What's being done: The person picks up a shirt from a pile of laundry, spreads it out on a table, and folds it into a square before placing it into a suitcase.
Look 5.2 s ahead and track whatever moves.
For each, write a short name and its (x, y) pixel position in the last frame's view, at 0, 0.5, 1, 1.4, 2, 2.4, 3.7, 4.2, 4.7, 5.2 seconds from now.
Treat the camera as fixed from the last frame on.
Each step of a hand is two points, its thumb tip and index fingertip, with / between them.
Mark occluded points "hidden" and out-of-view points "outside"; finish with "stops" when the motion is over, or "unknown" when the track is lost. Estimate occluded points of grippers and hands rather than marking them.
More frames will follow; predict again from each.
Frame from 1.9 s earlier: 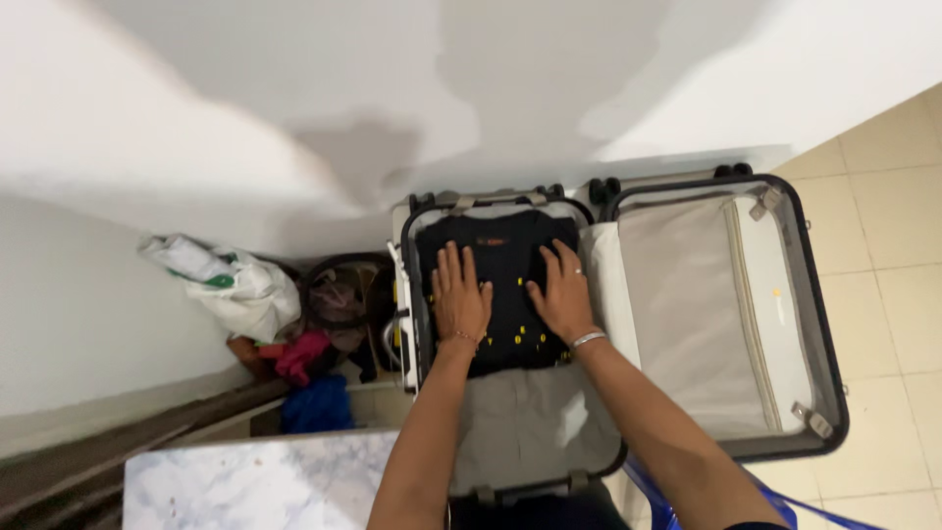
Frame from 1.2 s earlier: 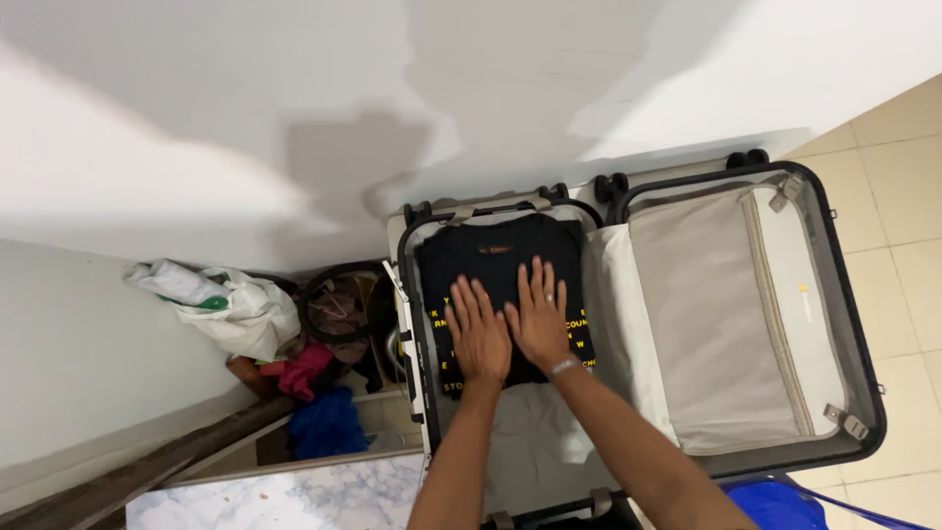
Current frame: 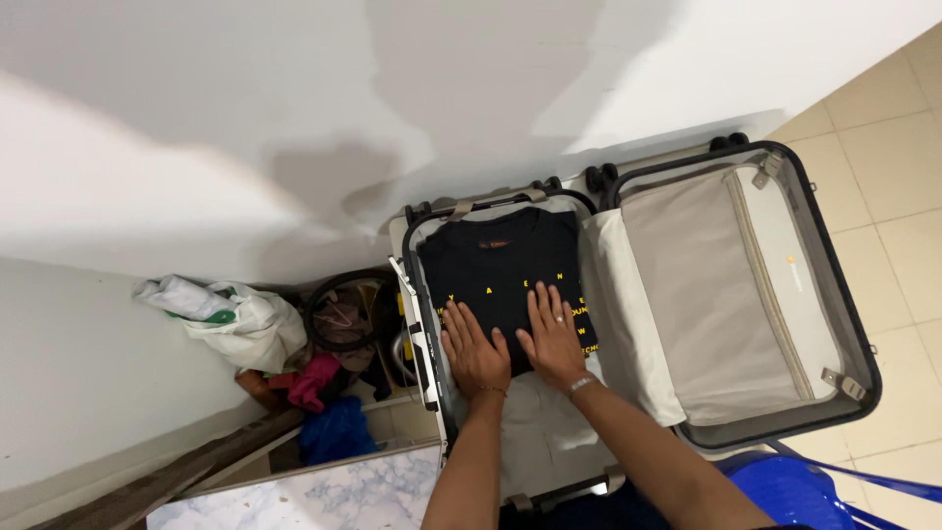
open gray hard-shell suitcase: (618, 324) (618, 324) (618, 324) (618, 324) (618, 324) (618, 324) (618, 324) (618, 324) (618, 324) (665, 339)
left hand: (494, 328)/(458, 303) (489, 328)/(455, 304) (484, 329)/(454, 304) (482, 331)/(450, 306) (447, 305)/(432, 305) (437, 301)/(428, 290) (473, 306)/(438, 283) (481, 329)/(444, 304) (491, 376)/(460, 353) (558, 445)/(544, 452)
right hand: (518, 332)/(534, 292) (527, 350)/(533, 312) (484, 292)/(481, 253) (453, 298)/(442, 260) (510, 336)/(518, 296) (514, 333)/(524, 293) (520, 287)/(549, 254) (542, 354)/(566, 315) (558, 399)/(568, 373) (598, 476)/(597, 453)

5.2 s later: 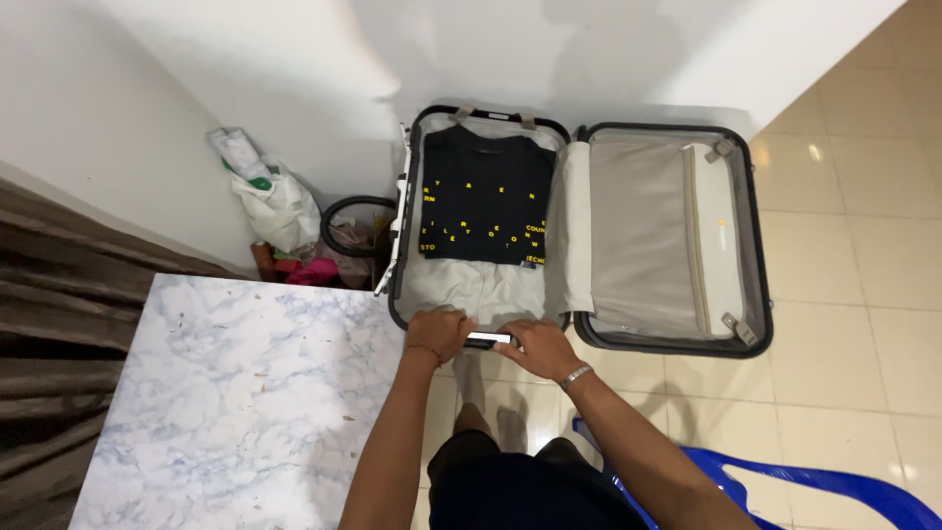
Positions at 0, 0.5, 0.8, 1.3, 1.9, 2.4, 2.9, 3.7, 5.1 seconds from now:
open gray hard-shell suitcase: (577, 236) (572, 247) (558, 232) (541, 232) (579, 229) (619, 276) (619, 276) (619, 276) hidden
left hand: (471, 321)/(460, 330) (469, 358)/(463, 346) (452, 354)/(459, 339) (450, 351)/(446, 334) (482, 314)/(465, 307) (458, 338)/(461, 328) (362, 521)/(366, 504) outside outside
right hand: (496, 348)/(504, 336) (497, 367)/(504, 351) (493, 353)/(502, 338) (483, 345)/(490, 331) (485, 356)/(483, 338) (483, 319)/(473, 319) (413, 428)/(400, 437) outside outside

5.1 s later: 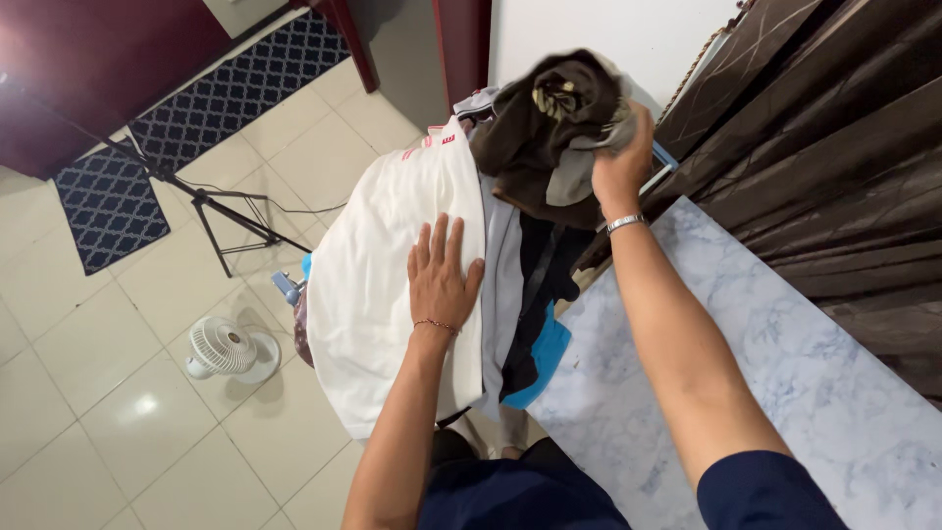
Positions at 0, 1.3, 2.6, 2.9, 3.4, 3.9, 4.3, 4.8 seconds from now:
bunch of khaki and brown clothes: (556, 135) (605, 120) stops
cream shirt with red print: (395, 280) (439, 270) (500, 154) stops
black Adele sheet-music T-shirt: hidden hidden (394, 334) (370, 311) (339, 308) (351, 349) (424, 331) (539, 487)
left hand: (479, 262)/(458, 221) (366, 270)/(364, 274) (355, 246)/(355, 249) (312, 232)/(323, 235) (357, 293)/(368, 291) (341, 294)/(348, 269) (355, 289)/(356, 253) (387, 333)/(394, 309)
right hand: (596, 150)/(620, 114) (385, 353)/(419, 296) (412, 283)/(383, 257) (426, 254)/(415, 238) (380, 276)/(392, 265) (387, 293)/(399, 276) (512, 313)/(545, 286) outside

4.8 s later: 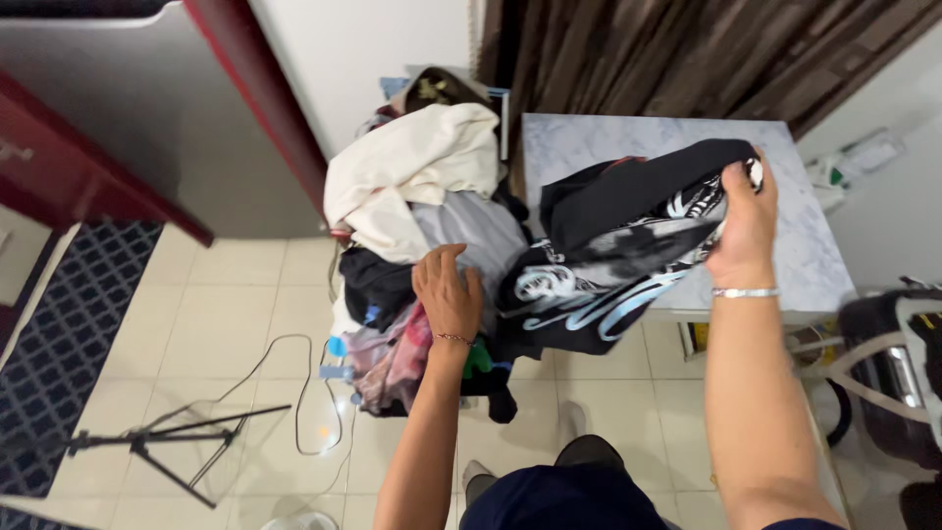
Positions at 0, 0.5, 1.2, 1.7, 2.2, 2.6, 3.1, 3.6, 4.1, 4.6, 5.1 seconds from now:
black Adele sheet-music T-shirt: (626, 243) (722, 309) (803, 236) (781, 219) (730, 176) (711, 157) (696, 152) (792, 2) (688, 181) (678, 212) (674, 197)
left hand: (468, 269)/(462, 246) (722, 260)/(721, 249) (781, 204)/(770, 204) (748, 176)/(743, 169) (682, 152)/(679, 143) (651, 125)/(648, 110) (611, 92)/(605, 73) outside (639, 266)/(627, 240) (626, 359)/(623, 344) (618, 245)/(615, 237)
right hand: (729, 167)/(730, 146) (766, 249)/(746, 231) (879, 218)/(898, 203) (835, 192)/(847, 179) (788, 114)/(805, 105) (793, 115)/(806, 117) (807, 118)/(803, 108) (887, 52)/(901, 34) (772, 251)/(764, 235) (788, 316)/(773, 303) (765, 267)/(759, 258)

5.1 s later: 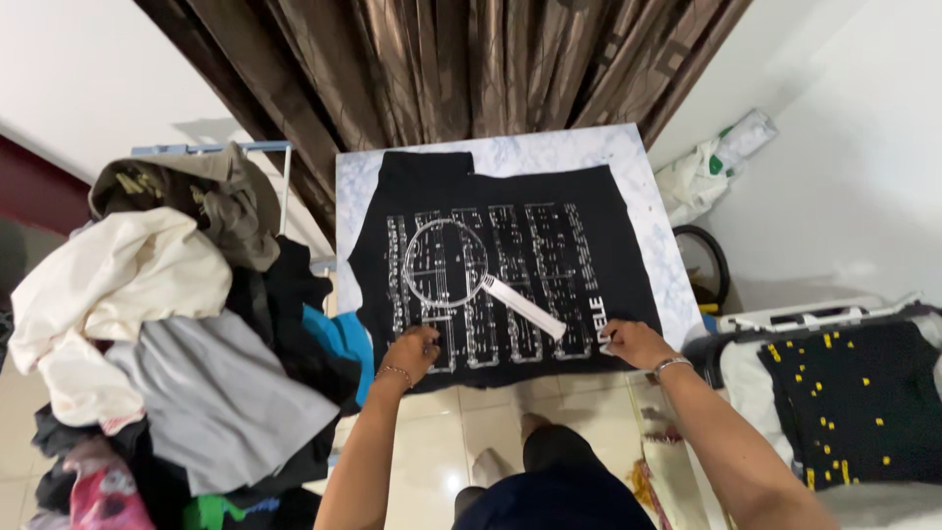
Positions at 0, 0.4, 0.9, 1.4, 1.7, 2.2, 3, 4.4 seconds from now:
left hand: (435, 349)/(434, 336) (419, 264)/(407, 239) (408, 229)/(389, 207) (381, 290)/(362, 286) (368, 279)/(354, 282) (373, 326)/(353, 325) (361, 334)/(341, 326) (426, 446)/(422, 436)
right hand: (610, 347)/(607, 333) (581, 249)/(588, 222) (573, 201)/(582, 178) (540, 265)/(550, 238) (518, 315)/(522, 285) (526, 317)/(527, 297) (631, 342)/(650, 320) (594, 375)/(590, 379)

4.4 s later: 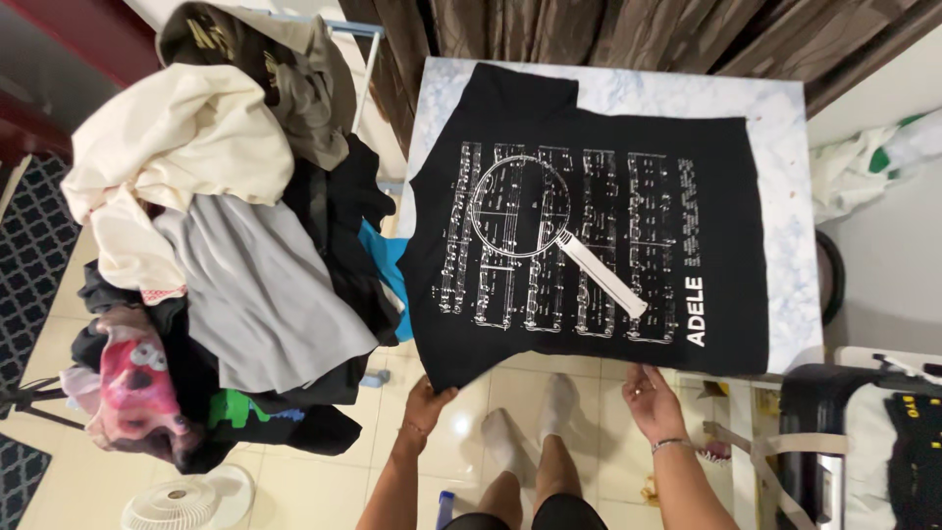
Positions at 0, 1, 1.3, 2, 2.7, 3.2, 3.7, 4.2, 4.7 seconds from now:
black Adele sheet-music T-shirt: (581, 236) (582, 228) (570, 226) (575, 220) (567, 218) (560, 216) (570, 217) stops
left hand: (455, 387)/(452, 377) (433, 254)/(423, 235) (443, 275)/(425, 257) (422, 293)/(415, 290) (409, 304)/(400, 297) (407, 291)/(403, 298) (463, 289)/(436, 272) (484, 283)/(454, 265) (542, 279)/(531, 248)
right hand: (648, 358)/(644, 361) (686, 289)/(694, 282) (653, 292)/(658, 273) (512, 273)/(497, 244) (529, 189)/(533, 165) (496, 168)/(505, 165) (504, 288)/(482, 275) (519, 302)/(492, 281) (611, 317)/(590, 295)

